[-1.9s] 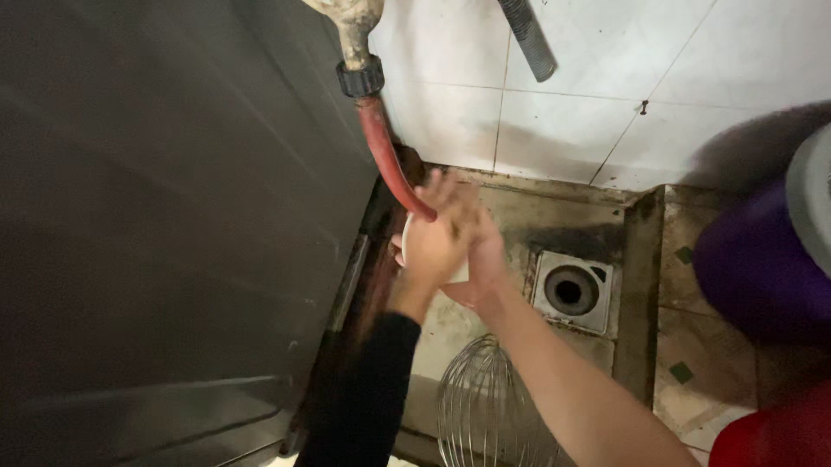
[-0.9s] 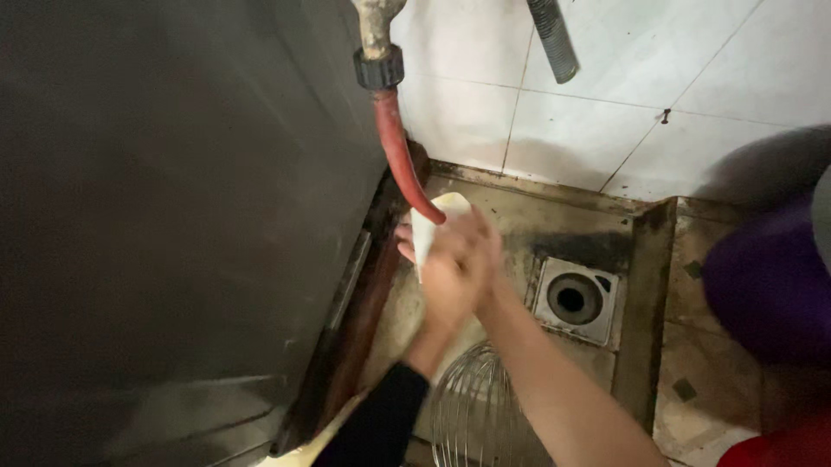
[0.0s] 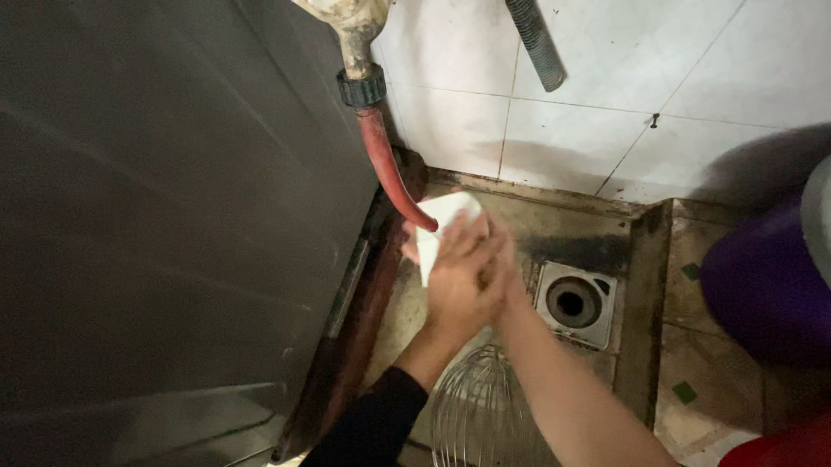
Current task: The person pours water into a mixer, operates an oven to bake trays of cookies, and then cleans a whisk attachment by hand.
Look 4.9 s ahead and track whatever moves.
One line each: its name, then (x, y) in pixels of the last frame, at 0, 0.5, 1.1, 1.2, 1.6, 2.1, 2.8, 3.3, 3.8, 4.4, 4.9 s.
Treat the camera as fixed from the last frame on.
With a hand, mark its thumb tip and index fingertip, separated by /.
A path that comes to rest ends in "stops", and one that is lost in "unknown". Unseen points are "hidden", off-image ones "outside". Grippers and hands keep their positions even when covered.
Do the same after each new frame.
white plastic dough scraper: (447, 233) (429, 232) (454, 239) (435, 229) (435, 251) (459, 220) (453, 256) (471, 202) (449, 192) (468, 302) (536, 306)
brownish scouring pad: (484, 274) (467, 260) (465, 270) (464, 272) (383, 216) (428, 267) (429, 224) (428, 224) (428, 253) (416, 60) (417, 261)
cream plastic tap handle: hidden hidden hidden hidden hidden hidden hidden hidden hidden (431, 34) (464, 59)
left hand: (487, 253)/(482, 229) (475, 238)/(475, 213) (452, 226)/(448, 207) (470, 243)/(470, 216) (403, 207)/(401, 199) (450, 244)/(447, 252) (441, 200)/(439, 183) (438, 196)/(433, 194) (450, 247)/(437, 241) (457, 61)/(402, 7) (459, 252)/(402, 191)
right hand: (481, 207)/(440, 200) (464, 216)/(431, 206) (463, 207)/(432, 195) (476, 212)/(442, 201) (448, 221)/(437, 222) (495, 194)/(480, 206) (452, 237)/(456, 235) (482, 181)/(467, 182) (467, 182)/(446, 186) (473, 280)/(479, 267) (571, 297)/(577, 284)

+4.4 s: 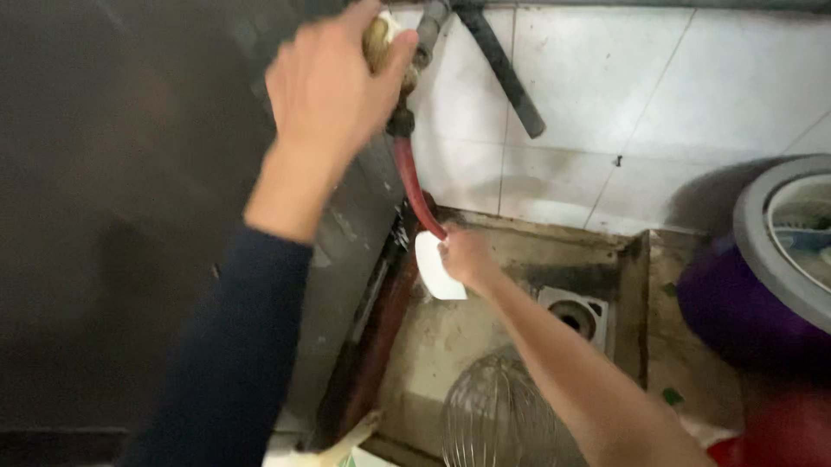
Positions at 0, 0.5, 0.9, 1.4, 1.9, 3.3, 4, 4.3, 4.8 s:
white plastic dough scraper: (438, 266) (492, 256) (762, 284) outside stops
brownish scouring pad: (378, 45) (391, 216) (483, 318) hidden hidden hidden hidden hidden hidden
metal wire whisk attachment: (501, 418) (501, 418) (501, 418) (524, 406) (519, 354) (495, 276) (509, 252) (516, 258) (502, 263)
cream plastic tap handle: (387, 26) (414, 45) (414, 45) hidden hidden hidden hidden hidden hidden
left hand: (409, 44)/(364, 5) (425, 203)/(374, 158) (500, 324)/(496, 313) (517, 394)/(538, 390) (506, 345)/(495, 339) unknown
right hand: (440, 246)/(444, 235) (521, 245)/(525, 235) (811, 293)/(810, 277) (734, 245)/(726, 223) (573, 329)/(582, 338) (483, 224)/(495, 218) (493, 212)/(502, 203) (503, 185)/(517, 186) (482, 204)/(493, 201)

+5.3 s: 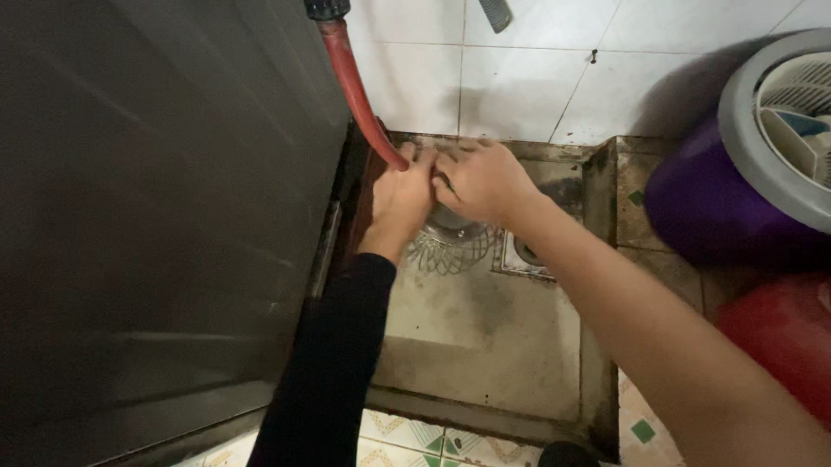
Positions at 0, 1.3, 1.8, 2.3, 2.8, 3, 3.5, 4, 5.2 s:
brownish scouring pad: hidden (451, 168) (446, 173) (466, 190) (452, 170) (454, 183) (475, 189) (441, 170) (430, 163)
metal wire whisk attachment: (451, 230) (485, 218) (477, 218) (473, 219) (475, 223) (479, 225) (473, 224) (476, 219) (474, 214)
left hand: (431, 180)/(428, 158) (467, 162)/(471, 162) (450, 168)/(452, 168) (465, 178)/(457, 176) (452, 163)/(454, 163) (462, 184)/(466, 178) (472, 189)/(468, 183) (459, 164)/(455, 160) (443, 159)/(428, 156)
right hand: (438, 180)/(451, 172) (515, 229)/(530, 229) (512, 230)/(526, 229) (511, 230)/(527, 229) (506, 243)/(522, 242) (507, 246)/(522, 238) (508, 243)/(526, 234) (516, 239)/(532, 227) (513, 234)/(529, 236)

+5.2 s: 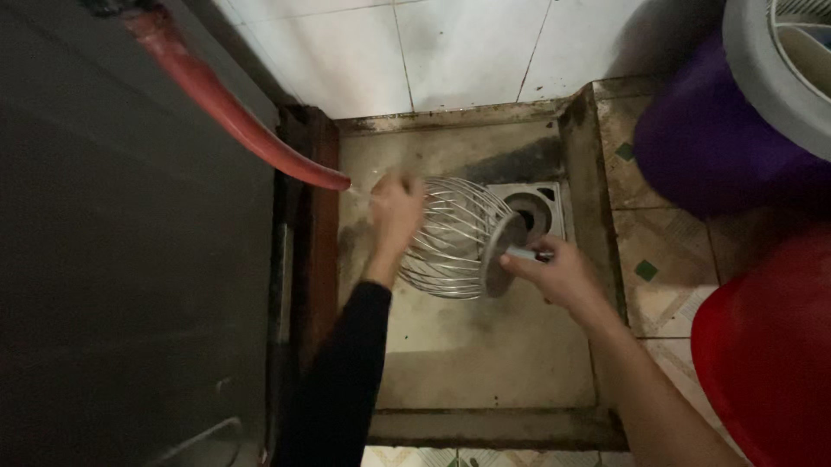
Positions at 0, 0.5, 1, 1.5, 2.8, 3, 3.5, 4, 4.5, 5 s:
brownish scouring pad: (408, 188) (388, 198) (429, 215) (454, 222) (443, 218) (422, 226) (457, 235) (375, 197) (436, 213) (423, 220)
metal wire whisk attachment: (460, 240) (454, 248) (459, 252) (450, 255) (447, 260) (454, 260) (439, 253) (445, 257) stops
left hand: (420, 183)/(406, 179) (390, 178)/(380, 177) (431, 208)/(431, 196) (452, 215)/(451, 204) (450, 224)/(440, 213) (426, 218)/(420, 206) (467, 236)/(454, 217) (357, 177)/(366, 180) (439, 212)/(435, 202) (429, 228)/(428, 215)
right hand: (502, 262)/(524, 259) (497, 274)/(518, 280) (491, 277)/(512, 261) (495, 282)/(513, 261) (494, 281)/(515, 264) (506, 284)/(522, 264) (481, 272)/(508, 261) (486, 284)/(502, 276) (479, 276)/(498, 272) (483, 278)/(503, 269)

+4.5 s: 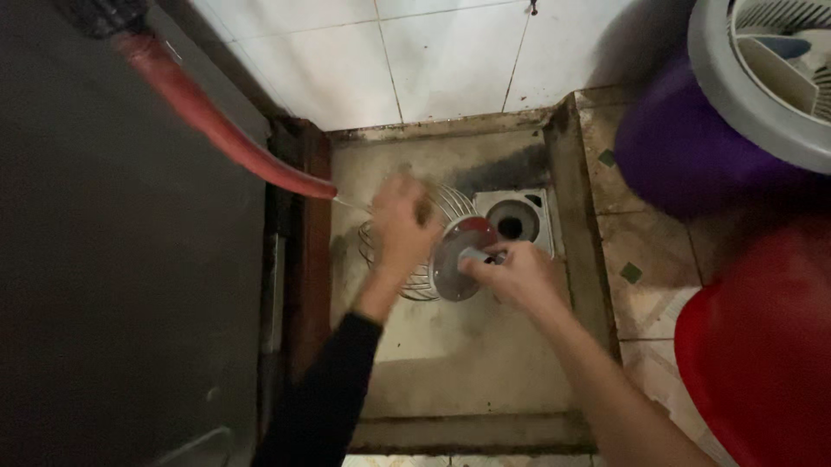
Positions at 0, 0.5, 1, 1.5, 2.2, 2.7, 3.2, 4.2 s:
brownish scouring pad: (421, 205) (408, 213) (365, 196) (363, 203) (361, 195) (377, 187) (426, 200) (456, 191)
left hand: (423, 204)/(419, 193) (414, 220)/(412, 207) (380, 187)/(378, 181) (372, 184)/(373, 185) (357, 167)/(355, 179) (390, 189)/(392, 178) (422, 201)/(413, 180) (460, 191)/(447, 173)
right hand: (467, 267)/(486, 261) (470, 268)/(491, 258) (479, 263)/(489, 256) (487, 246)/(493, 254) (476, 247)/(487, 253) (460, 249)/(484, 230) (463, 246)/(486, 233) (483, 248)/(497, 246)

